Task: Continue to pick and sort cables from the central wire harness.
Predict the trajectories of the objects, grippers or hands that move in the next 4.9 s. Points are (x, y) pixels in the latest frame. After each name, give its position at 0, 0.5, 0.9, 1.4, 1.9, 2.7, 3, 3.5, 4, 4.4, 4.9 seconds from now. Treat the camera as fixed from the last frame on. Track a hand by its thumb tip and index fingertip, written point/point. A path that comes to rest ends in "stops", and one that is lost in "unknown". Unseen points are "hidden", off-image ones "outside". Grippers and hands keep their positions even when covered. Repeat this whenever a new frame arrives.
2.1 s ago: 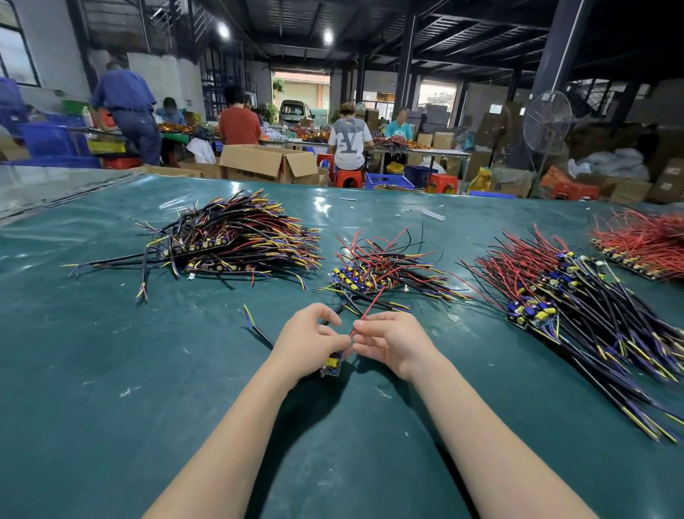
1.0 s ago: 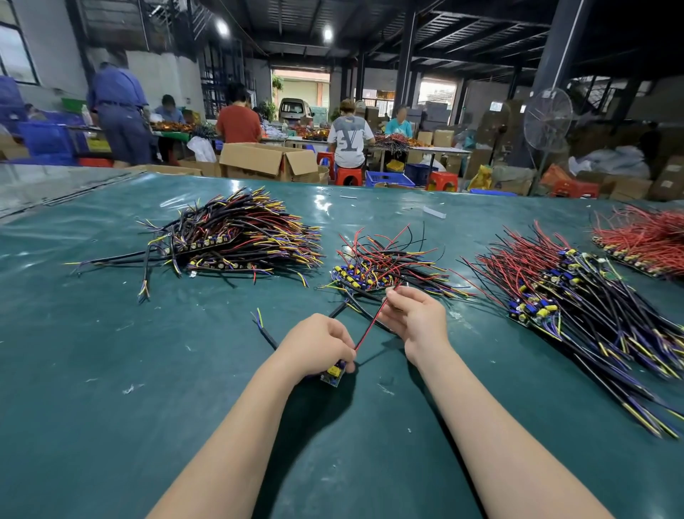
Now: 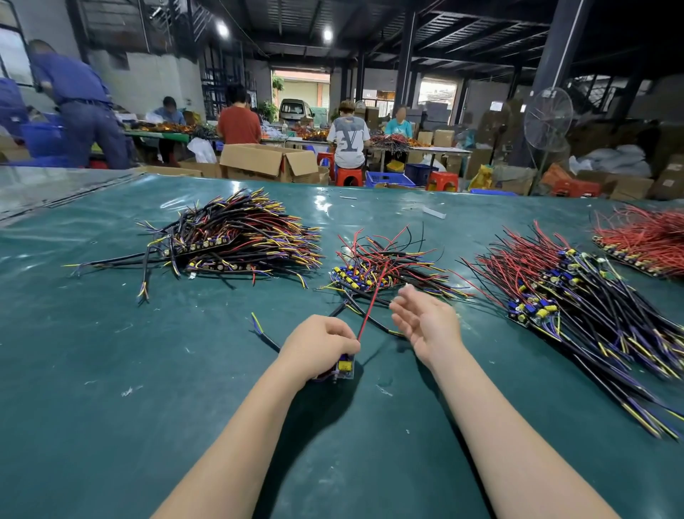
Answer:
small circuit board with red wire and black cable: (344, 365) (341, 362) (337, 392) (334, 320) (329, 281) (326, 300) (326, 312) (336, 303) (336, 315) (306, 314) (318, 320)
left hand: (357, 346)/(356, 353) (352, 347)/(353, 348) (361, 379)/(356, 380) (342, 299)/(342, 301) (315, 265)/(311, 270) (322, 285)/(326, 289) (326, 298)/(331, 304) (330, 289)/(341, 292) (337, 305)/(342, 306) (323, 318)/(316, 313) (334, 309)/(322, 304)
right hand: (398, 287)/(398, 291) (347, 337)/(344, 333) (364, 317)/(369, 317) (420, 281)/(404, 290) (334, 283)/(330, 300) (344, 311)/(340, 316) (341, 320)/(336, 327) (356, 305)/(360, 308) (346, 315)/(360, 325) (354, 335)/(345, 322) (348, 325)/(348, 319)

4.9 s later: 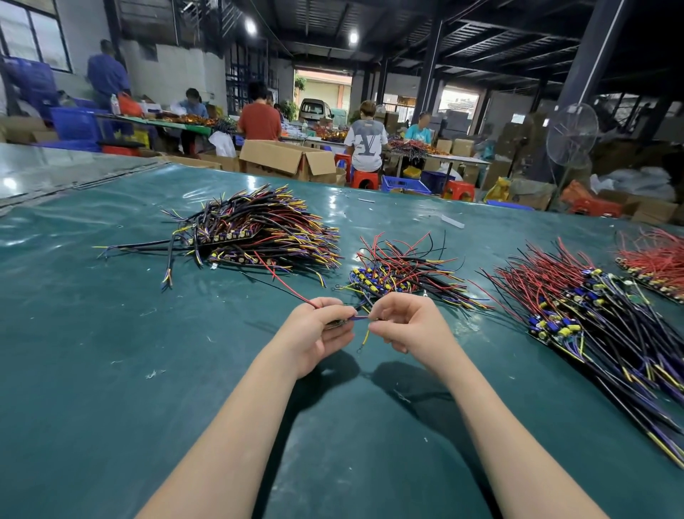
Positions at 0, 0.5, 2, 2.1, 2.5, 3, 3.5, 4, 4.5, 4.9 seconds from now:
small circuit board with red wire and black cable: (339, 320) (342, 321) (344, 311) (341, 310) (340, 319) (339, 331) (334, 312) (344, 305) (353, 288) (333, 281)
left hand: (355, 310)/(344, 304) (356, 310)/(349, 307) (352, 296)/(361, 306) (348, 293)/(359, 305) (354, 314)/(340, 300) (353, 333)/(335, 310) (353, 322)/(331, 300) (354, 320)/(357, 310) (364, 304)/(353, 301) (342, 294)/(333, 292)
right hand: (369, 327)/(370, 322) (371, 327)/(375, 323) (371, 302)/(375, 305) (370, 303)/(374, 306) (366, 307)/(371, 315) (359, 334)/(373, 342) (359, 322)/(367, 335) (364, 319)/(372, 326) (361, 314)/(372, 320) (351, 310)/(347, 325)

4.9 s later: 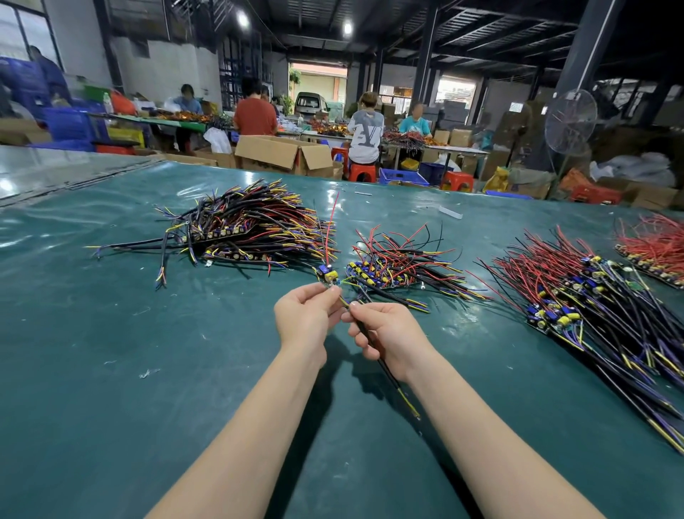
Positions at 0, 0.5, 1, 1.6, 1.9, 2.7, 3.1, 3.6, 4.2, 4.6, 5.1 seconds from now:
small circuit board with red wire and black cable: (328, 275) (320, 279) (307, 267) (299, 260) (284, 269) (237, 269) (222, 272) (206, 278) (203, 274) (208, 267) (204, 275)
left hand: (338, 289)/(328, 286) (331, 292)/(317, 282) (316, 273)/(315, 275) (303, 273)/(295, 264) (285, 269)/(290, 273) (244, 272)/(250, 275) (230, 275)/(238, 277) (214, 279)/(224, 280) (213, 273)/(221, 273) (219, 270)/(228, 271) (212, 275)/(219, 276)
right hand: (347, 304)/(343, 320) (338, 306)/(336, 330) (331, 313)/(331, 331) (324, 322)/(322, 345) (307, 337)/(317, 366) (294, 341)/(299, 373) (288, 337)/(304, 354) (290, 347)/(305, 375) (287, 349)/(295, 364) (292, 343)/(314, 358) (276, 361)/(291, 374)

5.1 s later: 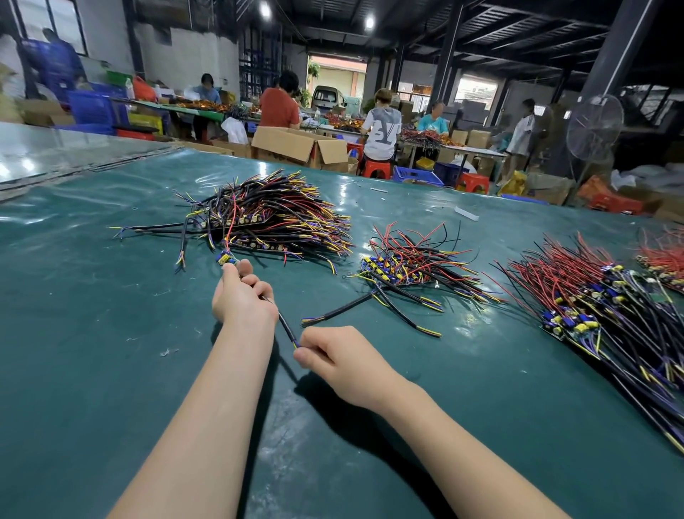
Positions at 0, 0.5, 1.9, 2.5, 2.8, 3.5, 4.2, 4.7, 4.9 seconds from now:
small circuit board with red wire and black cable: (226, 259) (240, 263) (387, 296) (404, 291) (411, 292) (404, 297) (399, 294) (407, 292) (408, 295)
left hand: (232, 260)/(239, 261) (240, 262)/(248, 263) (382, 295)/(367, 324) (382, 294)/(370, 325) (386, 307)/(386, 323) (383, 299)/(388, 325) (381, 296)/(376, 311) (380, 292)/(374, 311) (385, 303)/(378, 317)
right hand: (292, 347)/(306, 361) (281, 352)/(302, 374) (385, 282)/(387, 294) (390, 284)/(402, 294) (398, 285)/(409, 293) (391, 290)/(402, 299) (384, 290)/(396, 295) (396, 284)/(406, 292) (395, 287)/(408, 295)

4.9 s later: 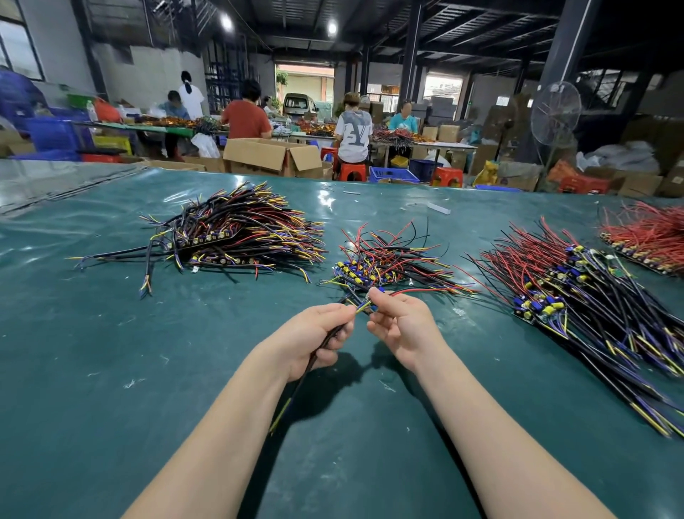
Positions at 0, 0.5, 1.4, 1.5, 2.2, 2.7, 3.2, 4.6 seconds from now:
small circuit board with red wire and black cable: (376, 297) (375, 299) (370, 297) (373, 296) (418, 293) (430, 290) (420, 291) (336, 323)
left hand: (355, 308)/(347, 322) (356, 314)/(361, 339) (351, 299)/(339, 326) (355, 300)/(343, 330) (340, 292)/(308, 322) (334, 313)/(318, 349) (304, 316)/(311, 330) (339, 311)/(344, 321)
right hand: (364, 291)/(377, 297) (358, 297)/(368, 301) (357, 294)/(365, 299) (361, 291)/(370, 296) (409, 282)/(413, 289) (427, 279)/(428, 287) (414, 280)/(418, 287) (354, 295)/(352, 303)

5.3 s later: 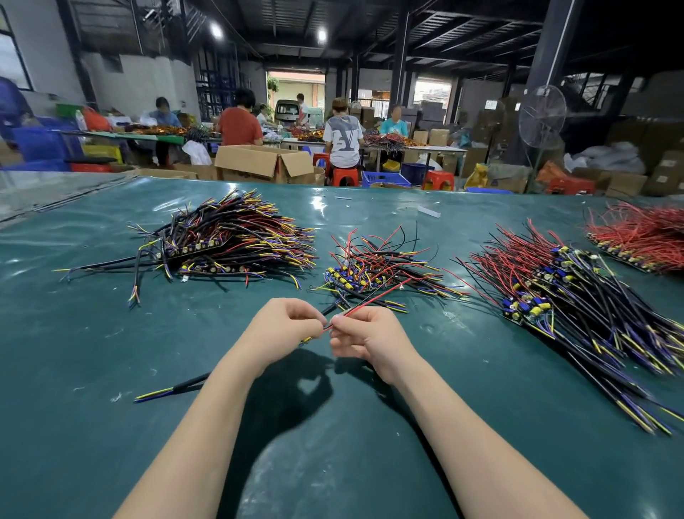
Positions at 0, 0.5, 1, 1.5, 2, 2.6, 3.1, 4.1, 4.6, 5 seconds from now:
small circuit board with red wire and black cable: (312, 334) (311, 341) (306, 344) (311, 345) (309, 352) (301, 334) (286, 287) (296, 296) (299, 295) (295, 301)
left hand: (319, 328)/(328, 326) (321, 328)/(323, 335) (328, 328)/(330, 337) (336, 320)/(334, 345) (337, 331)/(339, 350) (315, 319)/(322, 323) (293, 277)/(283, 262) (297, 299)/(300, 281) (295, 293)/(303, 280) (304, 305)/(294, 292)
right hand: (328, 319)/(330, 326) (331, 312)/(335, 314) (341, 314)/(338, 313) (348, 313)/(345, 313) (372, 302)/(376, 298) (426, 290)/(421, 293) (301, 314)/(300, 327) (312, 316)/(309, 336) (324, 310)/(322, 330) (314, 325)/(321, 330)

